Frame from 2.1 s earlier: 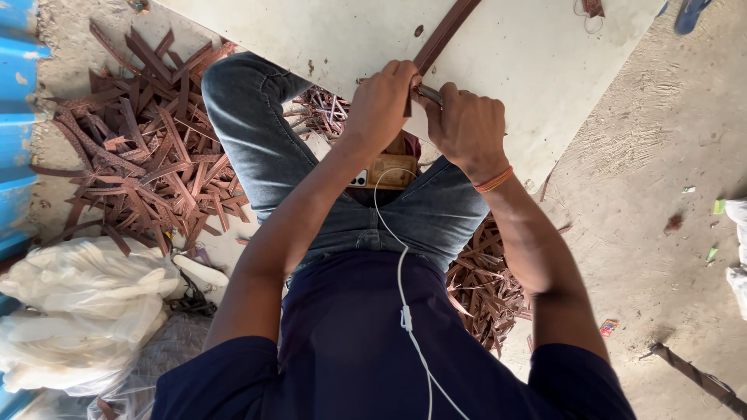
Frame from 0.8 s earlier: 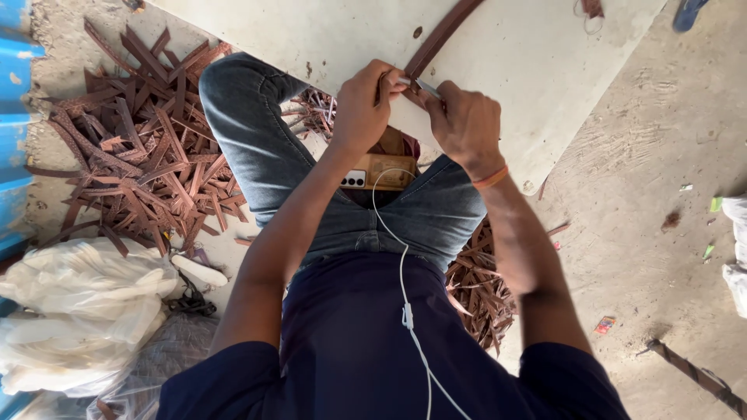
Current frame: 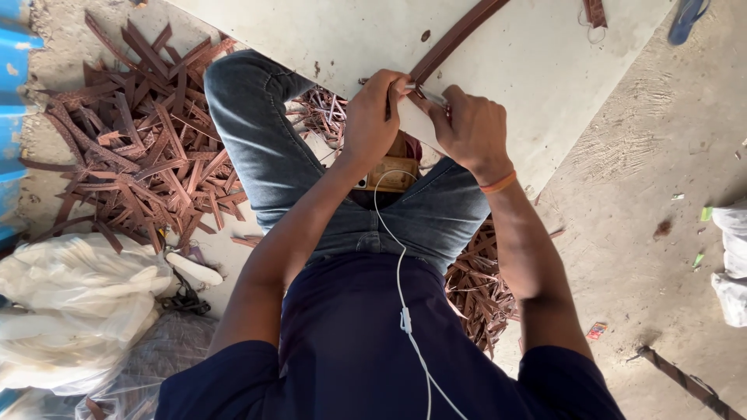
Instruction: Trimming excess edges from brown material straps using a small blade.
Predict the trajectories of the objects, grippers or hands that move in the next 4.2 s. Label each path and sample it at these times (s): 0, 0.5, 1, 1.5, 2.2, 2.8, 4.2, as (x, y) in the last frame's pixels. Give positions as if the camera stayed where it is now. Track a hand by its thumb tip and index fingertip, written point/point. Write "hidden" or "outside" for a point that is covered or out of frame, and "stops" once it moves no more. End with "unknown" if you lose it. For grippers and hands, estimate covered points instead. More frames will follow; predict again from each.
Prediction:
small red-handled snips: (433, 98) (431, 97) (425, 95) (427, 90) (430, 92) (420, 96) (450, 128)
brown V-shaped strap: (427, 65) (423, 64) (425, 66) (424, 63) (426, 69) (419, 71) (432, 85)
thin brown strip: (389, 102) (381, 79) (394, 93) (387, 91) (375, 91) (373, 94) (270, 138)
left hand: (399, 84)/(402, 78) (398, 72)/(401, 76) (400, 89)/(394, 77) (394, 87)/(394, 79) (387, 79)/(392, 83) (384, 78)/(384, 76) (280, 128)/(294, 130)
right hand: (428, 98)/(448, 112) (429, 97)/(447, 113) (421, 97)/(445, 110) (423, 94)/(446, 108) (422, 96)/(443, 108) (416, 97)/(436, 110) (420, 128)/(444, 113)

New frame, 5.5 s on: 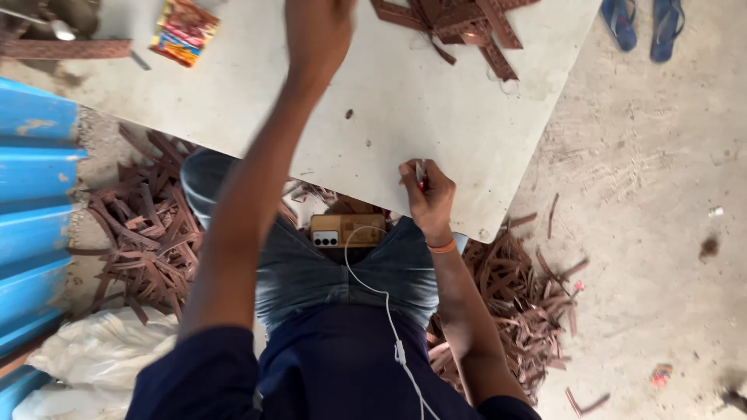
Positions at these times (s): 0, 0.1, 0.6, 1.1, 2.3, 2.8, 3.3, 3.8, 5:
small red-handled snips: (421, 176) (418, 181) (406, 218) (367, 165) (338, 188) (339, 187) (329, 180) stops
brown V-shaped strap: hidden (321, 70) (319, 152) (325, 153) (312, 158) (318, 156) (321, 153) (320, 152) (317, 158)
left hand: outside/(332, 1) (316, 50)/(321, 47) (311, 164)/(310, 156) (320, 167)/(319, 156) (312, 168)/(312, 162) (313, 159)/(311, 162) (313, 163)/(312, 155) (316, 165)/(313, 156) (310, 171)/(308, 163)
right hand: (404, 166)/(404, 171) (401, 170)/(402, 174) (390, 203)/(390, 202) (357, 173)/(368, 160) (313, 189)/(322, 181) (318, 187)/(346, 190) (322, 184)/(346, 195) (318, 183)/(343, 193) (323, 180)/(344, 191)

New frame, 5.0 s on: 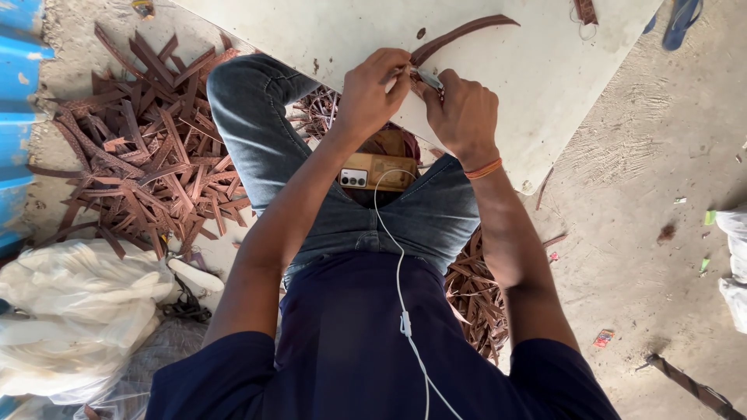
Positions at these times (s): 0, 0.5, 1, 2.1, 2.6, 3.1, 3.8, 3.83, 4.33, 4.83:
small red-handled snips: (428, 79) (431, 90) (427, 92) (425, 82) (425, 84) (421, 84) (423, 100) (423, 102) (426, 97) (419, 81)
brown V-shaped strap: (421, 56) (421, 63) (418, 62) (417, 61) (416, 66) stops
left hand: (407, 71)/(406, 62) (406, 77)/(404, 71) (398, 60)/(393, 66) (401, 66)/(394, 68) (395, 62)/(390, 58) (387, 54)/(388, 61) (406, 62)/(398, 60) (404, 61)/(397, 59) (392, 66)/(386, 62) (392, 69)/(384, 66)
right hand: (425, 83)/(445, 99) (425, 90)/(444, 109) (422, 94)/(441, 106) (417, 83)/(440, 101) (421, 86)/(440, 104) (414, 86)/(431, 99) (417, 101)/(438, 110) (417, 102)/(438, 112) (412, 102)/(437, 108) (408, 92)/(429, 94)

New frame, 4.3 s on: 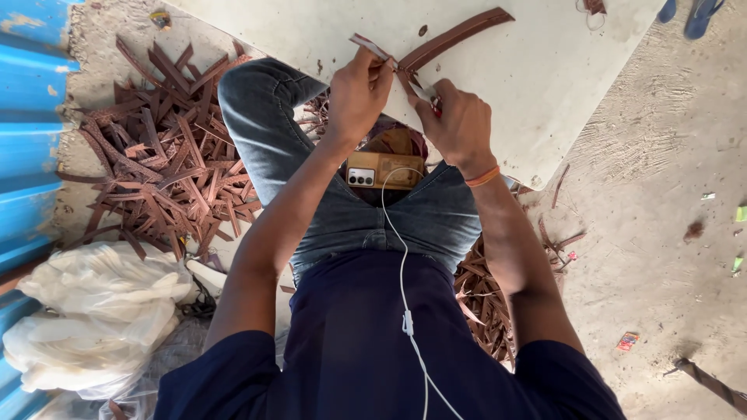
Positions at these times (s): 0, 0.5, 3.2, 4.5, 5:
small red-handled snips: (425, 94) (418, 79) (540, 104) (503, 90) (470, 122)
thin brown strip: hidden hidden hidden (441, 77) (422, 68)
left hand: (391, 65)/(385, 61) (391, 68)/(383, 65) outside (435, 84)/(429, 73) (438, 75)/(431, 77)
right hand: (411, 100)/(437, 105) (407, 91)/(429, 91) (533, 87)/(528, 100) (480, 87)/(496, 90) (449, 111)/(459, 113)

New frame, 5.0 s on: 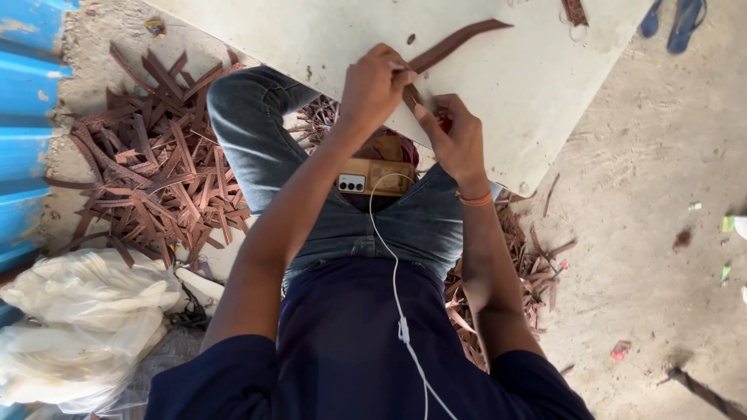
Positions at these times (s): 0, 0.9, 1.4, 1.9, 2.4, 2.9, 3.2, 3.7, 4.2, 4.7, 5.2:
small red-handled snips: (442, 118) (423, 96) (429, 101) (434, 104) (433, 99) (426, 85) stops
thin brown strip: (397, 68) (404, 78) (392, 76) (392, 78) (395, 83) (375, 82) (394, 89) (391, 82) (393, 79) (393, 84) (385, 84)
left hand: (412, 74)/(407, 76) (413, 73)/(399, 79) (404, 64)/(400, 71) (405, 74)/(402, 74) (407, 74)/(401, 77) (401, 99)/(405, 85) (403, 79)/(398, 77) (398, 68)/(401, 77) (403, 68)/(401, 78) (403, 73)/(403, 75) (394, 71)/(392, 75)
right hand: (421, 108)/(432, 110) (415, 95)/(434, 110) (422, 93)/(435, 110) (420, 106)/(437, 113) (423, 96)/(446, 112) (417, 88)/(444, 104) (424, 89)/(446, 109) (420, 93)/(441, 109) (418, 93)/(442, 108) (422, 92)/(446, 109) (426, 89)/(445, 107)

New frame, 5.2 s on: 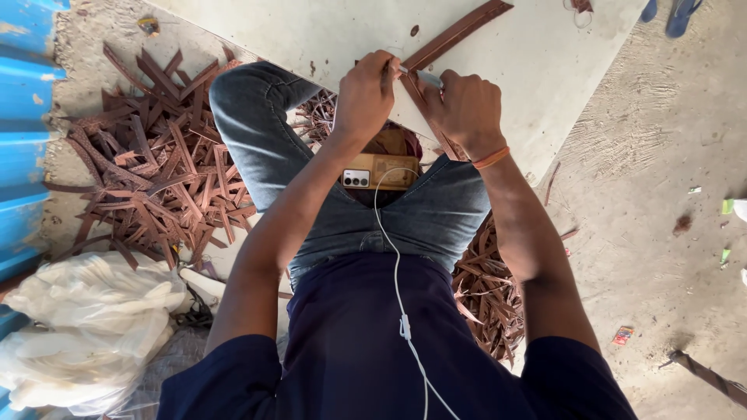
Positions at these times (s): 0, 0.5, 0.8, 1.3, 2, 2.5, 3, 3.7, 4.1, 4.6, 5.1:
small red-handled snips: (428, 79) (420, 81) (422, 76) (420, 76) (415, 71) (411, 71) (456, 101) (525, 105) (501, 109) (505, 108) (471, 104)
brown V-shaped strap: (414, 65) (416, 66) (415, 64) (412, 65) (410, 62) (408, 63) (440, 72) hidden hidden hidden hidden
brown V-shaped strap: hidden hidden hidden hidden hidden hidden hidden hidden hidden (381, 33) (388, 55)
thin brown strip: (385, 76) (391, 61) (387, 65) (370, 64) (373, 71) (377, 56) (272, 107) hidden hidden hidden hidden
left hand: (395, 63)/(393, 67) (396, 52)/(392, 63) (390, 59)/(389, 61) (375, 51)/(383, 61) (380, 55)/(385, 52) (358, 47)/(376, 52) (262, 107)/(279, 108) (439, 76)/(431, 82) unknown
right hand: (428, 80)/(447, 99) (414, 84)/(438, 105) (414, 83)/(442, 103) (413, 77)/(435, 97) (410, 73)/(434, 94) (408, 73)/(431, 95) (432, 99)/(455, 87) (505, 91)/(496, 93) (488, 89)/(481, 97) (491, 91)/(477, 96) (459, 87)/(460, 89)

